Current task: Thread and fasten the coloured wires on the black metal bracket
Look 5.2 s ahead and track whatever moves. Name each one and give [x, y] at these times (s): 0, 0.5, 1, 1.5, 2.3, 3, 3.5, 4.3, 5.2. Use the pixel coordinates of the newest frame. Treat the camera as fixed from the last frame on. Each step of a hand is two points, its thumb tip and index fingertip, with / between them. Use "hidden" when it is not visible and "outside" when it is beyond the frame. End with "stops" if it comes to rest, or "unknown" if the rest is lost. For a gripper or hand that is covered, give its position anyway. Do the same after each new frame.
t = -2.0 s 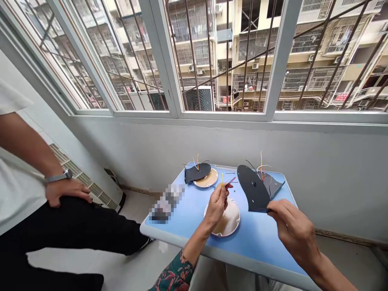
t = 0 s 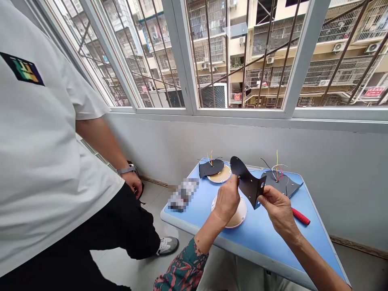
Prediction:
black metal bracket: [248, 182] [247, 181] [246, 183] [242, 185] [243, 186] [229, 198] [250, 186] [243, 201] [238, 199]
bundle of coloured wires: [238, 182] [238, 182] [238, 183] [235, 191] [229, 206] [226, 206] [224, 206] hidden [222, 204]
left hand: [233, 188]/[238, 187] [232, 187]/[238, 187] [234, 186]/[237, 189] [232, 185]/[236, 190] [236, 181]/[238, 191] [230, 194]/[226, 198] [227, 186]/[227, 195] [231, 187]/[226, 193] [223, 188]/[224, 195]
right hand: [256, 195]/[256, 196] [257, 195]/[256, 197] [257, 196]/[257, 198] [254, 198]/[252, 203] [255, 200]/[253, 202] [251, 213]/[243, 224] [264, 200]/[265, 200] [262, 218]/[257, 208] [250, 214]/[244, 211]

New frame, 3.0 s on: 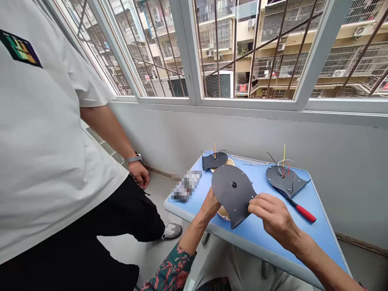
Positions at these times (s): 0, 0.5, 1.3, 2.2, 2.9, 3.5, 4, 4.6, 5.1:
black metal bracket: [234, 192] [255, 181] [249, 195] [243, 192] [242, 185] [244, 188] [243, 189] [242, 190] [240, 192]
bundle of coloured wires: [230, 199] [229, 199] hidden [227, 196] [232, 184] [234, 185] hidden hidden hidden
left hand: [235, 187]/[231, 191] [232, 179]/[231, 188] [236, 180]/[231, 186] [228, 181]/[228, 187] [230, 183]/[233, 187] [233, 185]/[236, 190] [232, 186]/[237, 190] [229, 191]/[237, 187] [230, 191]/[235, 189]
right hand: [256, 207]/[247, 218] [270, 195]/[270, 195] [267, 213]/[262, 203] [254, 208]/[249, 205] [252, 198]/[248, 187] [251, 201]/[248, 194] [248, 204]/[249, 203] [248, 202]/[245, 198] [244, 205]/[245, 206]

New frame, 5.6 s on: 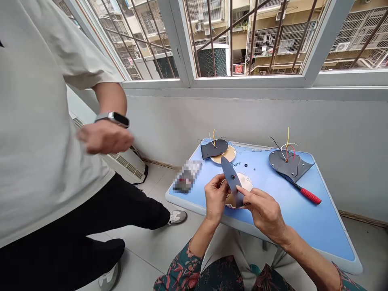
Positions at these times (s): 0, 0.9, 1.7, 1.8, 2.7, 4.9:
black metal bracket: [233, 183] [239, 183] [246, 184] [246, 185] [239, 182] [240, 188]
bundle of coloured wires: [228, 192] [234, 184] [238, 183] [238, 182] [236, 181] [244, 180]
left hand: [230, 177]/[233, 179] [232, 180]/[237, 178] [236, 182]/[241, 178] [236, 182]/[241, 178] [236, 180]/[240, 181] [232, 182]/[235, 185]
right hand: [246, 200]/[237, 188] [252, 199]/[248, 203] [256, 202]/[253, 203] [256, 202]/[253, 203] [252, 202]/[248, 202] [258, 203]/[247, 203]

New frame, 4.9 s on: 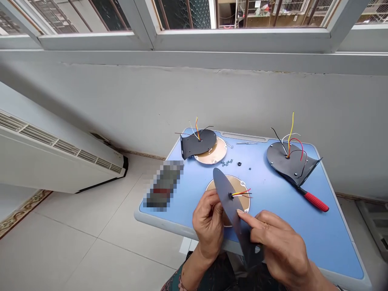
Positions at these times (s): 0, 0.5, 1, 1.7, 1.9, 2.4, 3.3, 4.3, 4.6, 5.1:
black metal bracket: [235, 210] [234, 203] [240, 209] [230, 204] [228, 209] [231, 209] hidden [228, 187] [227, 190] [227, 192]
bundle of coloured wires: [239, 194] [241, 187] [246, 184] [239, 194] [234, 192] [236, 192] [239, 184] [236, 166] [232, 159] [225, 157]
left hand: [224, 198]/[227, 201] [221, 210]/[233, 209] [238, 202]/[244, 199] [223, 189]/[224, 195] [223, 193]/[219, 203] [222, 196]/[217, 205] unknown
right hand: [262, 235]/[246, 241] [259, 228]/[241, 227] [269, 233]/[250, 228] [241, 203]/[240, 192] [231, 191]/[238, 191] [237, 184]/[244, 190] [248, 163]/[250, 173] [235, 179]/[238, 168] [225, 180]/[224, 182] [225, 176]/[225, 179]

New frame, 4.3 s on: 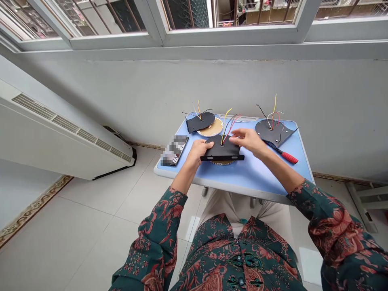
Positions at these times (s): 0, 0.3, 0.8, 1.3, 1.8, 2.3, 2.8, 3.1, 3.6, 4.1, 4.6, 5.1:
black metal bracket: [222, 149] [221, 152] [222, 154] [224, 160] [226, 163] [226, 163] [233, 167] [241, 172] [241, 172] [240, 171] [237, 166] [235, 160]
bundle of coloured wires: [227, 129] [225, 127] [220, 127] [223, 132] [231, 137] [226, 136] [234, 138] [238, 138] [240, 140] [239, 137] [237, 142] [237, 142]
round white-rimmed disc: [222, 161] hidden hidden hidden [213, 165] [213, 167] hidden hidden hidden hidden [223, 170] [224, 166]
left hand: [216, 143]/[208, 145] [216, 143]/[208, 145] [214, 149]/[209, 149] [213, 151]/[210, 154] [206, 154]/[210, 160] [209, 166]/[213, 154] [224, 175]/[223, 160] [237, 167]/[238, 148] [238, 163]/[239, 157] [237, 166]/[241, 156] [215, 160]/[219, 149] [215, 154]/[221, 146]
right hand: [226, 137]/[229, 133] [220, 143]/[219, 145] [220, 142]/[220, 144] [222, 146]/[223, 150] [226, 149]/[229, 155] [225, 149]/[228, 154] [229, 153]/[234, 158] [233, 153]/[235, 157] [236, 156]/[237, 160] [238, 153]/[238, 158] [257, 181]/[250, 169] [252, 166]/[249, 169]

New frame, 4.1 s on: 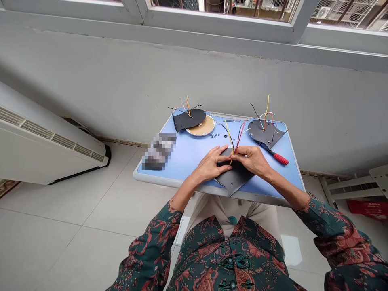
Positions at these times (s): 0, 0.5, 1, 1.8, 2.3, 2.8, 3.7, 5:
black metal bracket: [234, 175] [231, 169] [229, 163] [231, 164] [230, 167] [233, 163] [230, 162] [233, 168]
bundle of coloured wires: [235, 139] [232, 144] [232, 144] [233, 141] [236, 143] [237, 129] [235, 135] [225, 146]
left hand: [230, 169]/[234, 158] [208, 163]/[211, 150] [208, 156]/[214, 148] [234, 146]/[232, 148] [232, 148]/[238, 146] [231, 140]/[235, 136] [233, 139]/[236, 143] [226, 156]/[228, 161]
right hand: [232, 156]/[232, 160] [251, 184]/[244, 172] [247, 169]/[244, 173] [245, 171]/[242, 172] [245, 175]/[243, 179] [245, 171]/[246, 171] [244, 169]/[244, 168] [245, 173]/[239, 173]

